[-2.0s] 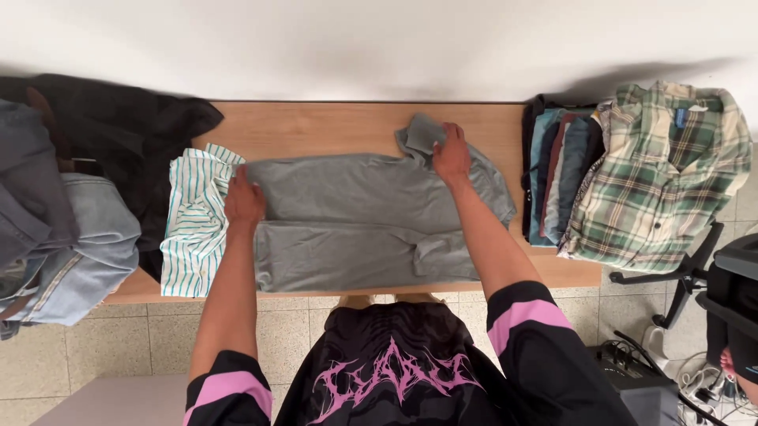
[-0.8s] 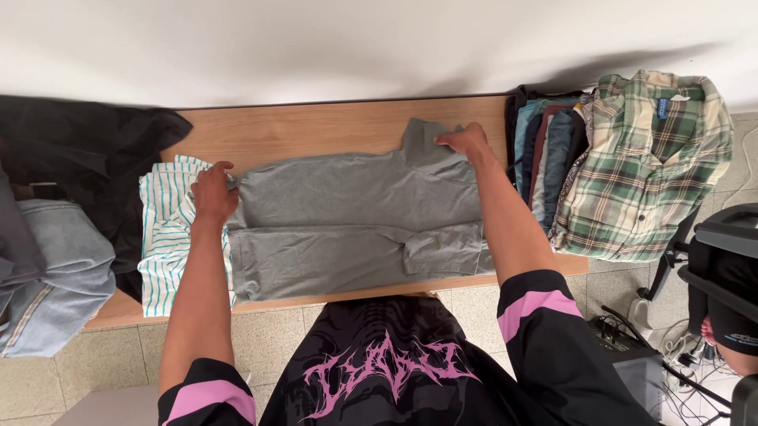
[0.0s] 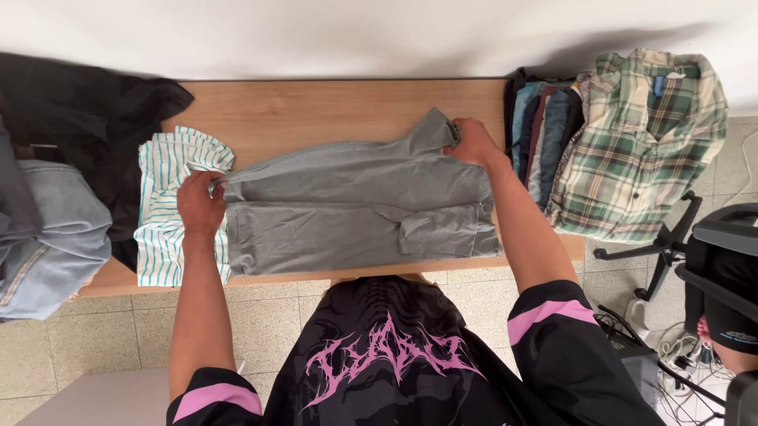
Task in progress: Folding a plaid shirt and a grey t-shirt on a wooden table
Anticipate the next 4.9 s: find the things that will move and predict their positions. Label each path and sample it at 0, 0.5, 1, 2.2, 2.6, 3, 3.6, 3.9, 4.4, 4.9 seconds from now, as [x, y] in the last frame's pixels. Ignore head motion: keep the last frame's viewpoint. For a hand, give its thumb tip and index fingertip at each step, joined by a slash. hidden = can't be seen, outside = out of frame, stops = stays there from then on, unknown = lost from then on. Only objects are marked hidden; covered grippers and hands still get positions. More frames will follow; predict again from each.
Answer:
grey t-shirt: [359, 205] [358, 225] [360, 227] [363, 231] [365, 229] [364, 231] [362, 226] stops
left hand: [223, 184]/[221, 178] [232, 232]/[230, 226] [258, 254]/[240, 245] [416, 261]/[417, 241] [415, 239]/[407, 235] [393, 224]/[377, 211] [258, 249]/[227, 261] [253, 243]/[235, 266] [237, 232]/[225, 247] [228, 228]/[231, 239]
right hand: [443, 149]/[446, 126] [454, 224]/[442, 207] [438, 270]/[425, 256] [433, 256]/[431, 254] [443, 229]/[444, 226] [451, 212]/[458, 198] [412, 244]/[406, 220] [410, 245]/[405, 216] [410, 251]/[407, 220] [411, 254]/[416, 221]

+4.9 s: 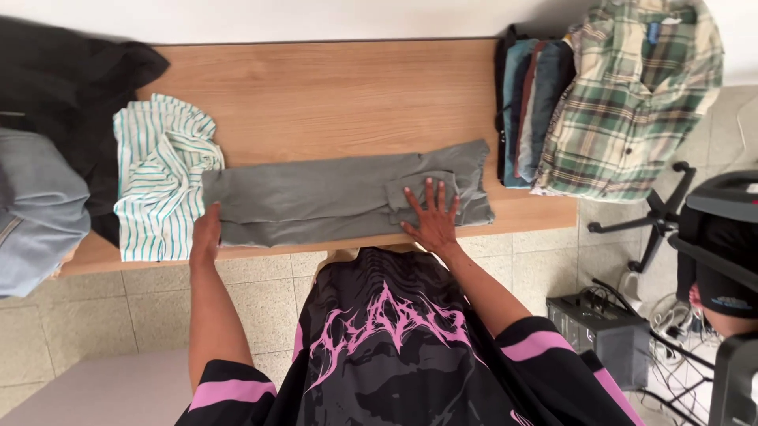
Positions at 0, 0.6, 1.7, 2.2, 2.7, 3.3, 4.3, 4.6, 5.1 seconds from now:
grey t-shirt: [347, 198] [291, 187] [356, 171] [356, 169] [361, 165] [358, 165] [357, 172] [360, 172] [365, 189]
left hand: [215, 204]/[218, 215] [144, 193]/[142, 184] [377, 201]/[374, 180] [336, 207]/[328, 175] [360, 199]/[344, 156] [352, 195]/[335, 153] [301, 183]/[288, 182] [307, 176]/[305, 173] [369, 235]/[388, 230]
right hand: [401, 224]/[405, 190] [357, 213]/[360, 177] [403, 161]/[408, 146] [415, 167]/[425, 145] [377, 194]/[377, 163] [368, 196]/[367, 162] [366, 195]/[376, 171] [371, 187]/[382, 172] [377, 166]/[361, 171]

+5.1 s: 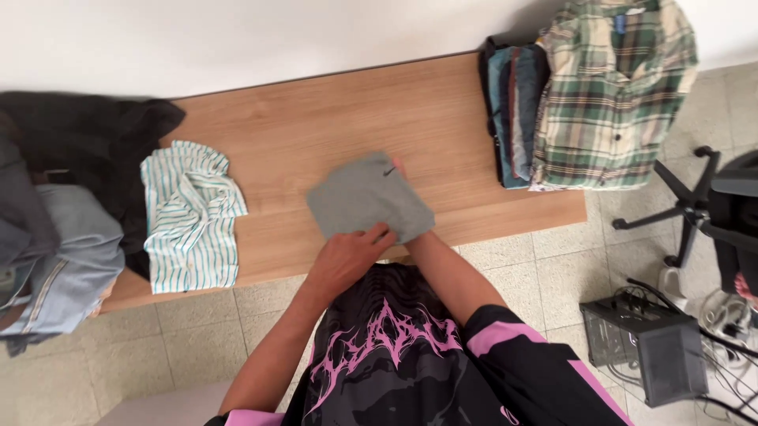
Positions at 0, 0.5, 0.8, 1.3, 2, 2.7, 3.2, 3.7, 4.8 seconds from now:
grey t-shirt: [368, 201] [351, 188] [354, 191] [354, 188] [360, 187] [476, 174] [662, 65] [632, 88] [630, 95]
left hand: [373, 242]/[391, 235] [360, 251]/[369, 247] [369, 256]/[362, 242] [355, 228]/[331, 203] [352, 194]/[337, 193] [466, 183]/[447, 154] [661, 89]/[624, 37] [637, 126]/[597, 88] [578, 160]/[605, 125]
right hand: [380, 180]/[367, 187] [374, 200]/[388, 178] [387, 215]/[390, 181] [377, 218]/[382, 190] [367, 197]/[389, 186] [505, 190]/[521, 155] [657, 100]/[709, 60] [658, 104]/[686, 66] [638, 119]/[667, 89]

